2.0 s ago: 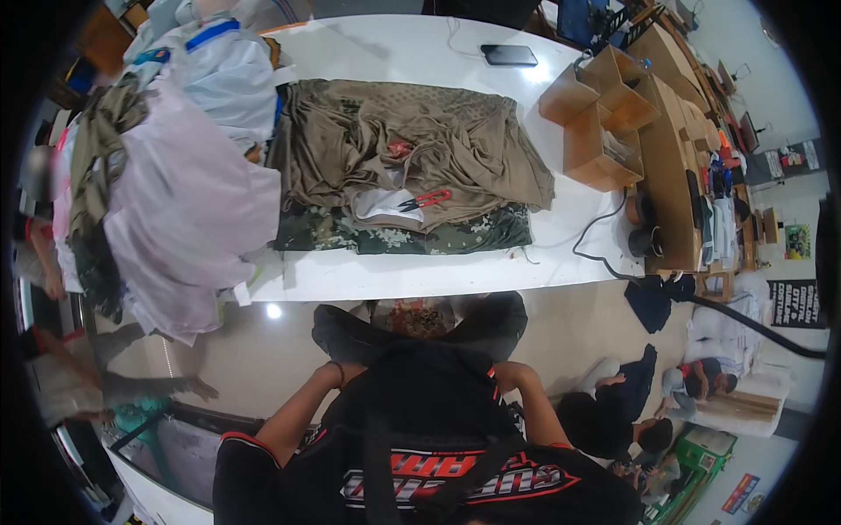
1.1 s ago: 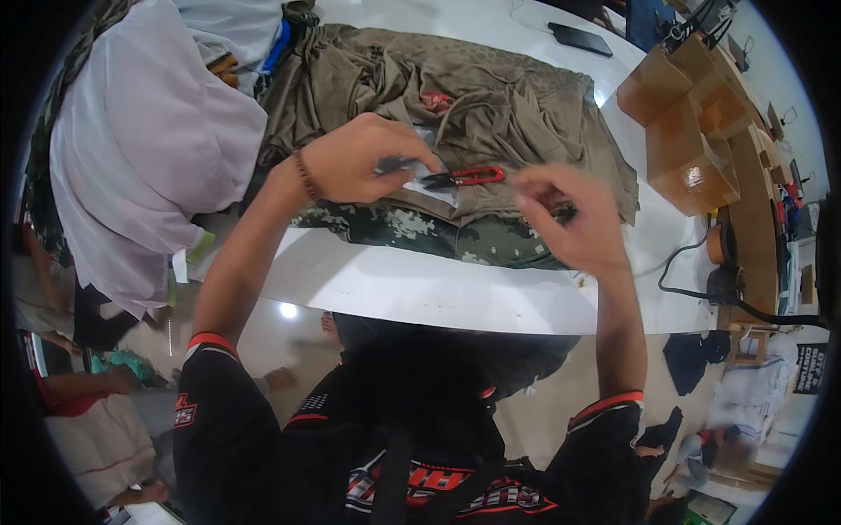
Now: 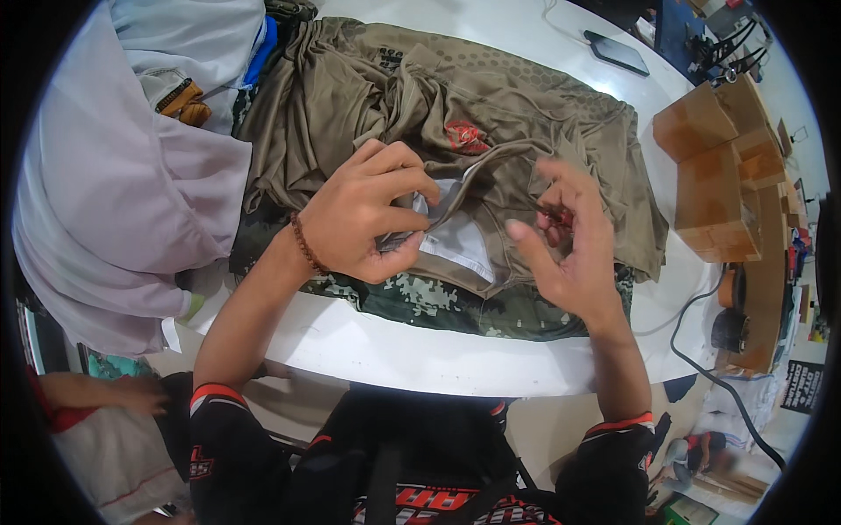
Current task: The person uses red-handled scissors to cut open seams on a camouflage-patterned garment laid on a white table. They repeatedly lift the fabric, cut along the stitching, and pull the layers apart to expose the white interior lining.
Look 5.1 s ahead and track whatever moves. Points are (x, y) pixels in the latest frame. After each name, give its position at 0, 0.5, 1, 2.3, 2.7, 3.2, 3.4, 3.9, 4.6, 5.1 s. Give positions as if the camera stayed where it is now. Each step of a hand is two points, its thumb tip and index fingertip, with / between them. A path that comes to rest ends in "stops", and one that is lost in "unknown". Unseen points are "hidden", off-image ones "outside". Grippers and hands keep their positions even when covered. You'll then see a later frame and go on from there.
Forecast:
red-handled thread snips: (557, 218) (541, 211) (534, 237) (566, 247) (582, 218) (605, 217) (552, 253) (505, 277) (542, 211) (542, 214)
olive jersey with white lining: (460, 147) (457, 146) (454, 151) (452, 134) (443, 127) stops
olive jersey with white lining: (449, 268) (449, 268) (449, 268) (449, 268) (449, 268) (449, 268) (449, 268) (433, 268) (436, 215) (429, 217)
left hand: (403, 238)/(415, 228) (398, 204)/(381, 200) (381, 190)/(397, 182) (319, 145)/(343, 142) (336, 138)/(346, 142) (358, 207)/(353, 200) (386, 258)/(397, 246) (414, 217)/(431, 187) (369, 171)/(355, 169) (357, 166)/(350, 165)
right hand: (525, 223)/(536, 183) (525, 209)/(527, 168) (540, 258)/(519, 247) (553, 189)/(549, 188) (564, 183)/(556, 170) (566, 186)/(560, 158) (515, 225)/(500, 216) (480, 276)/(477, 262) (516, 204)/(526, 218) (516, 204)/(524, 228)

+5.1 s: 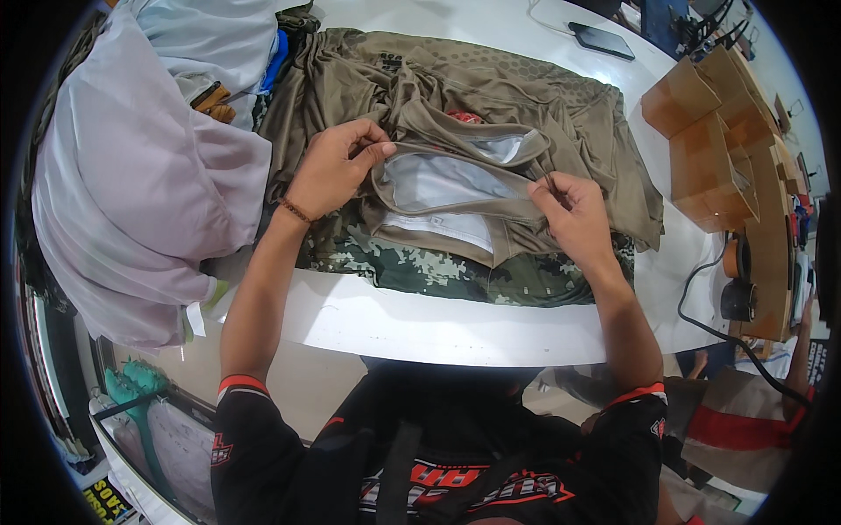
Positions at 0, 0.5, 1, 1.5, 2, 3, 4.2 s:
red-handled thread snips: (555, 192) (562, 183) (558, 179) (560, 175) (481, 180) (452, 185) (511, 133)
olive jersey with white lining: (455, 194) (459, 188) (464, 186) (461, 187) (426, 191) (410, 176) (438, 184)
left hand: (388, 151)/(381, 151) (389, 216)/(398, 193) (401, 199)/(409, 188) (414, 216)/(417, 191) (399, 178)/(406, 171) (404, 163)/(394, 159) (376, 194)/(372, 188)
right hand: (531, 185)/(539, 208) (536, 171)/(537, 185) (535, 174)/(535, 179) (535, 173)/(538, 172) (460, 190)/(451, 143) (427, 195)/(439, 177) (482, 127)/(487, 134)

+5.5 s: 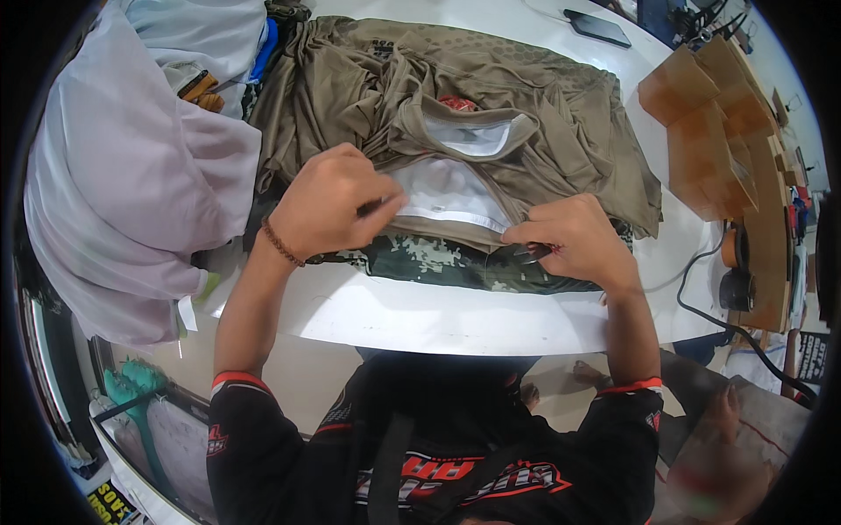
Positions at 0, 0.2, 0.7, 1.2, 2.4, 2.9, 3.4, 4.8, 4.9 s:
red-handled thread snips: (536, 251) (534, 258) (526, 216) (567, 161) (527, 232) (512, 238) hidden (510, 225) (510, 226)
olive jersey with white lining: (447, 197) (439, 197) (431, 171) (440, 165) (449, 165) stops
olive jersey with white lining: (424, 222) (424, 222) (424, 222) (424, 222) (409, 202) (403, 196) (402, 201) (431, 206) (430, 207)
left hand: (391, 206)/(388, 202) (375, 173)/(365, 170) (349, 116)/(357, 125) (354, 114)/(356, 126) (480, 258)/(473, 247) (468, 218)/(467, 209) (477, 206)/(472, 201) (476, 257)/(478, 248) (476, 259)/(479, 249)
right hand: (539, 247)/(513, 237) (539, 252)/(514, 242) (511, 214)/(520, 206) (551, 157)/(539, 169) (517, 233)/(495, 216) (530, 230)/(508, 220) (537, 248)/(526, 240) (513, 239)/(531, 231) (512, 239)/(531, 232)

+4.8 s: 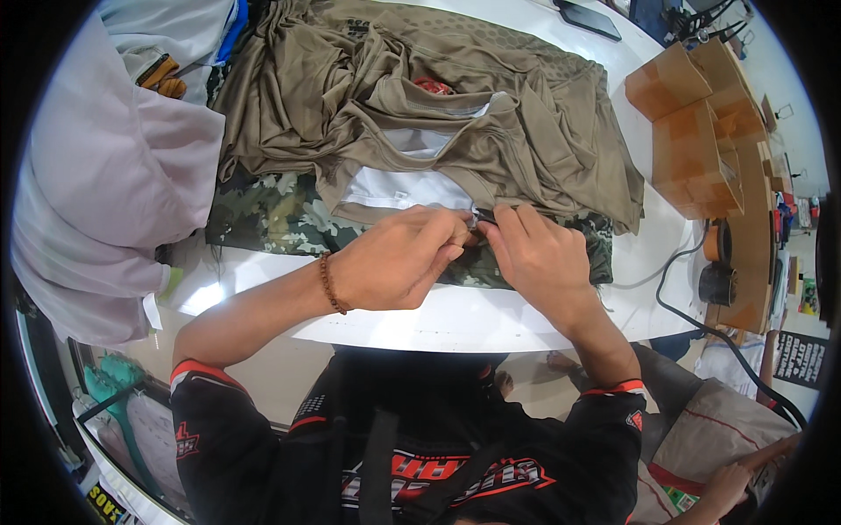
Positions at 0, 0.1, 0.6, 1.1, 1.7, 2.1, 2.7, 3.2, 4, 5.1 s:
red-handled thread snips: (485, 215) (485, 217) (518, 275) (517, 244) (508, 212) (547, 186) (516, 253) (511, 240) (525, 119) (531, 145)
olive jersey with white lining: (401, 194) (400, 194) (401, 195) (402, 196) (399, 194) (407, 188) (409, 187) (409, 191) (428, 158) (416, 148)
left hand: (447, 248)/(450, 240) (448, 250)/(450, 241) (449, 247)/(450, 234) (452, 246)/(458, 227) (448, 231)/(447, 222) (445, 226)/(446, 226) (445, 226)/(441, 225) (448, 261)/(451, 249) (347, 161)/(325, 157) (336, 143)/(332, 125)
right hand: (487, 230)/(507, 222) (487, 230)/(507, 223) (501, 235)/(493, 259) (479, 230)/(492, 228) (496, 219)/(507, 214) (516, 193)/(513, 192) (519, 209)/(500, 256) (517, 198)/(495, 237) (499, 124)/(497, 131) (489, 145)/(501, 152)

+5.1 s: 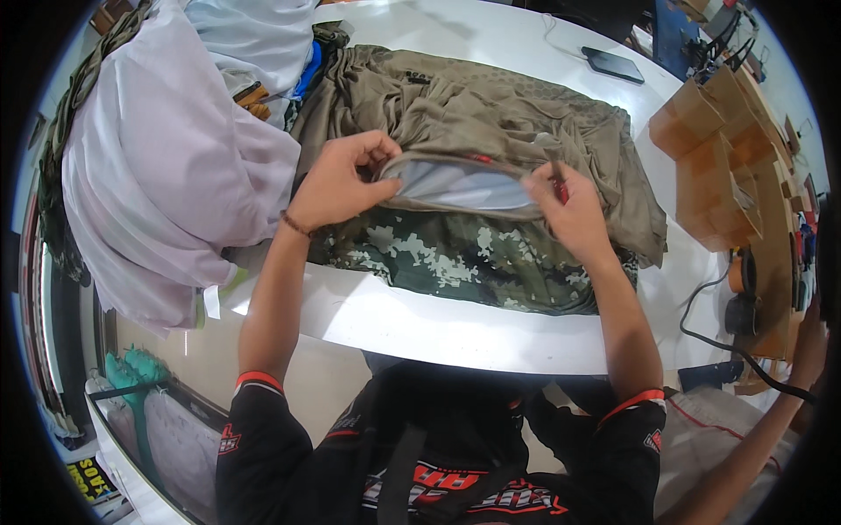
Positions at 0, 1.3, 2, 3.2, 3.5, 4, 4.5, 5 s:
red-handled thread snips: (560, 185) (547, 225) (597, 179) (570, 186) (565, 190) hidden hidden hidden
olive jersey with white lining: hidden (466, 208) (474, 183) (471, 193) (465, 186) (493, 170) (513, 167) (501, 166)
olive jersey with white lining: (463, 189) (432, 239) stops
left hand: (395, 181)/(391, 165) (398, 175)/(386, 169) (385, 139)/(387, 139) (531, 228)/(546, 217) (521, 228)/(525, 225) (511, 224)/(507, 222) (502, 203)/(502, 202) (500, 207)/(497, 208)
right hand: (524, 187)/(534, 193) (533, 231)/(544, 213) (575, 175)/(579, 180) (554, 182)/(550, 196) (545, 182)/(540, 194) (503, 164)/(503, 166) (521, 158)/(529, 160) (524, 159)/(531, 164)

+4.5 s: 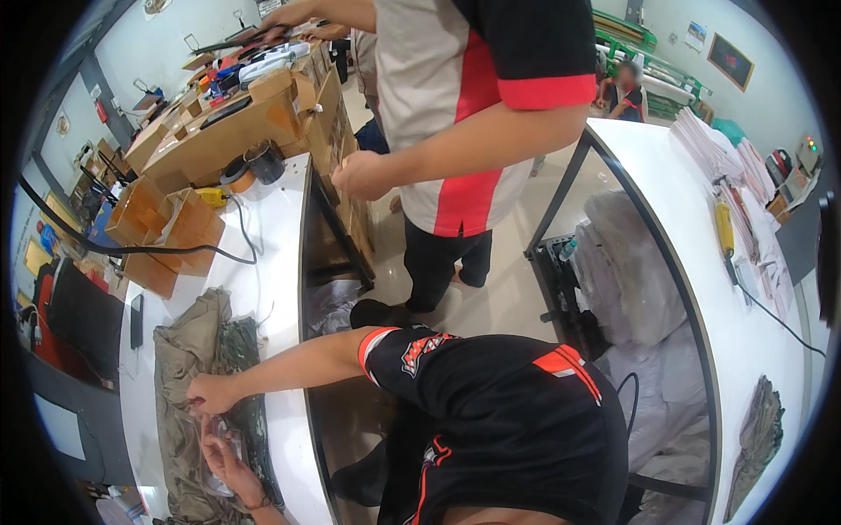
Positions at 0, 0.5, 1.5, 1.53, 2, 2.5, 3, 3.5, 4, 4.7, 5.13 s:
red-handled thread snips: hidden hidden (242, 425) (241, 425) (225, 406) (215, 413) (199, 397) (209, 400) (192, 401) (194, 398) (184, 398)
olive jersey with white lining: (175, 394) (175, 394) (175, 394) (175, 394) (175, 394) (175, 394) (175, 394) (175, 394) (175, 394) (184, 473) (184, 474)
olive jersey with white lining: (204, 423) (206, 430) (212, 472) (212, 472) (218, 475) (217, 476) (209, 469) (217, 476) (210, 479) stops
left hand: (217, 440)/(219, 437) (220, 440)/(223, 441) (236, 460)/(238, 460) (236, 459)/(238, 459) (286, 470)/(273, 466) (251, 515)/(232, 510) (215, 514)/(219, 510) (222, 508)/(223, 508) (209, 490)/(198, 482) (217, 487)/(208, 486) (210, 492)/(212, 495)
right hand: (197, 418)/(200, 408) (198, 414)/(203, 405) (226, 425)/(251, 426) (224, 424)/(250, 426) (206, 414)/(223, 417) (226, 438)/(223, 422) (199, 407)/(202, 405) (215, 420)/(214, 414) (191, 419)/(192, 411) (200, 417)/(200, 409) (191, 412)/(194, 417)

